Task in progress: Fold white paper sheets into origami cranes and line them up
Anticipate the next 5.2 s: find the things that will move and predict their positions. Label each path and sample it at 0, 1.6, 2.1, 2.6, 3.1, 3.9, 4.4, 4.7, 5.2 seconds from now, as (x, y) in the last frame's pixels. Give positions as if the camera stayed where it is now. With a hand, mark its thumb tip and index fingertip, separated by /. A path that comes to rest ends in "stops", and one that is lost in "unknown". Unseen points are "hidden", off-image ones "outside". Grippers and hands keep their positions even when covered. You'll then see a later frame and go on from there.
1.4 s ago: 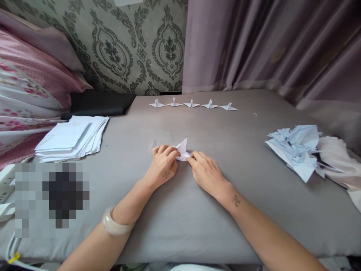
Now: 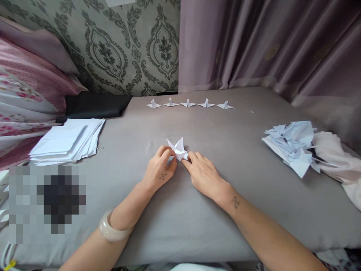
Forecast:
partly folded white paper crane: (179, 151) (182, 152) (182, 151) (174, 138) (175, 145) (179, 147) (178, 150) (179, 151) (180, 146)
left hand: (173, 158)/(176, 156) (179, 164)/(185, 160) (177, 154)/(179, 153) (165, 139)/(166, 142) (170, 139)/(169, 137) (177, 146)/(178, 144) (179, 146)/(175, 148) (180, 147)/(178, 144) (180, 149)/(174, 147)
right hand: (193, 166)/(184, 164) (199, 164)/(195, 167) (193, 147)/(190, 146) (188, 139)/(190, 139) (184, 141)/(184, 138) (183, 144)/(182, 144) (181, 147)/(178, 146) stops

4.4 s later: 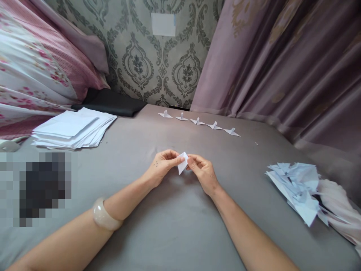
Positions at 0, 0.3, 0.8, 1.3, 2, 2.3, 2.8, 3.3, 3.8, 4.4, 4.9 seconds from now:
partly folded white paper crane: (183, 162) (184, 164) (186, 159) (188, 163) (191, 166) (186, 161) (185, 164) (185, 165) (185, 168) (187, 165) (186, 161)
left hand: (185, 158)/(180, 160) (186, 159)/(184, 156) (186, 162)/(179, 158) (187, 162)/(185, 166) (189, 167)/(186, 168) (184, 161)/(183, 166) (180, 166)/(182, 163) (177, 167)/(182, 170) (181, 168)/(181, 164) (185, 165)/(183, 164) (181, 160)/(183, 161)
right hand: (187, 159)/(183, 158) (187, 159)/(185, 157) (186, 160)/(184, 156) (188, 158)/(183, 160) (195, 153)/(187, 157) (189, 159)/(188, 159) (188, 167)/(187, 161) (192, 171)/(186, 171) (187, 170)/(188, 164) (188, 169)/(188, 159) (193, 162)/(188, 163)

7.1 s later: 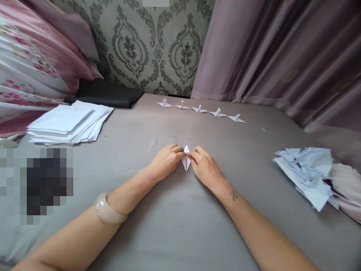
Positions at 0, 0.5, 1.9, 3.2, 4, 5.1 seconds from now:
partly folded white paper crane: (187, 158) (187, 158) (194, 148) (193, 156) (191, 159) (192, 168)
left hand: (183, 156)/(186, 159) (175, 162)/(188, 159) (188, 155)/(189, 155) (193, 158)/(192, 156) (193, 158)/(190, 154) (198, 165)/(193, 166)
right hand: (192, 157)/(186, 156) (197, 163)/(189, 163) (201, 156)/(201, 151) (197, 158)/(195, 160) (193, 160)/(190, 160) (197, 156)/(196, 161)

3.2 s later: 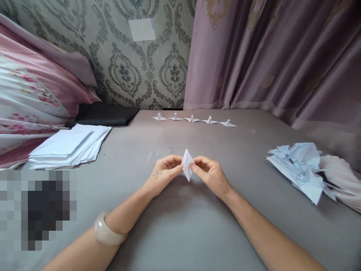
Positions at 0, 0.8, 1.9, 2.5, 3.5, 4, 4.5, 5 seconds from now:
partly folded white paper crane: (187, 164) (186, 167) (188, 175) (184, 167) (186, 171) stops
left hand: (187, 166)/(187, 164) (187, 166)/(185, 162) (193, 172)/(188, 173) (187, 164)/(184, 169) (179, 173)/(185, 171) (182, 168)/(182, 171) (182, 168)/(182, 171) (182, 169)/(180, 172)
right hand: (191, 165)/(190, 167) (188, 168)/(186, 168) (191, 163)/(191, 168) (189, 162)/(188, 165) (193, 175)/(187, 172) (191, 169)/(190, 172) stops

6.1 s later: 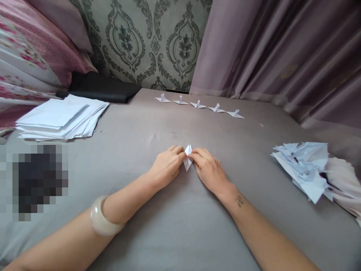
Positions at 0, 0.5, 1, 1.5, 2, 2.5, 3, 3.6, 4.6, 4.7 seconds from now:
partly folded white paper crane: (188, 157) (188, 157) (188, 157) (188, 157) (194, 158) (194, 150) (191, 146) (189, 155) (187, 154) (186, 154)
left hand: (180, 160)/(186, 161) (178, 165)/(183, 167) (180, 164)/(182, 168) (183, 153)/(181, 156) (192, 156)/(188, 159) (196, 157)/(192, 149) (192, 151)/(192, 151) (187, 160)/(187, 162) (184, 157)/(182, 161) (184, 157)/(182, 161)
right hand: (194, 159)/(186, 158) (196, 164)/(188, 162) (199, 163)/(192, 165) (202, 161)/(192, 162) (194, 157)/(194, 146) (199, 151)/(202, 148) (194, 153)/(196, 147) (196, 160)/(190, 161) (192, 156)/(193, 160) (192, 156)/(193, 161)

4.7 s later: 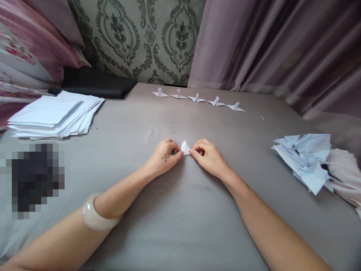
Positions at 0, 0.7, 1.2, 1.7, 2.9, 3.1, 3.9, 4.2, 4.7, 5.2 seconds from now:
left hand: (183, 152)/(181, 156) (183, 153)/(179, 157) (183, 153)/(180, 153) (180, 164)/(184, 159) (174, 151)/(179, 152) (179, 149)/(180, 150) (182, 150)/(183, 145) (184, 151)/(185, 149) (183, 152)/(188, 152) (185, 152)/(182, 157)
right hand: (191, 151)/(192, 155) (191, 151)/(192, 156) (191, 151)/(193, 154) (192, 155)/(182, 151) (198, 153)/(188, 153) (198, 153)/(190, 148) (195, 156)/(189, 157) (192, 157)/(191, 158) (192, 156)/(191, 152) (192, 153)/(190, 155)

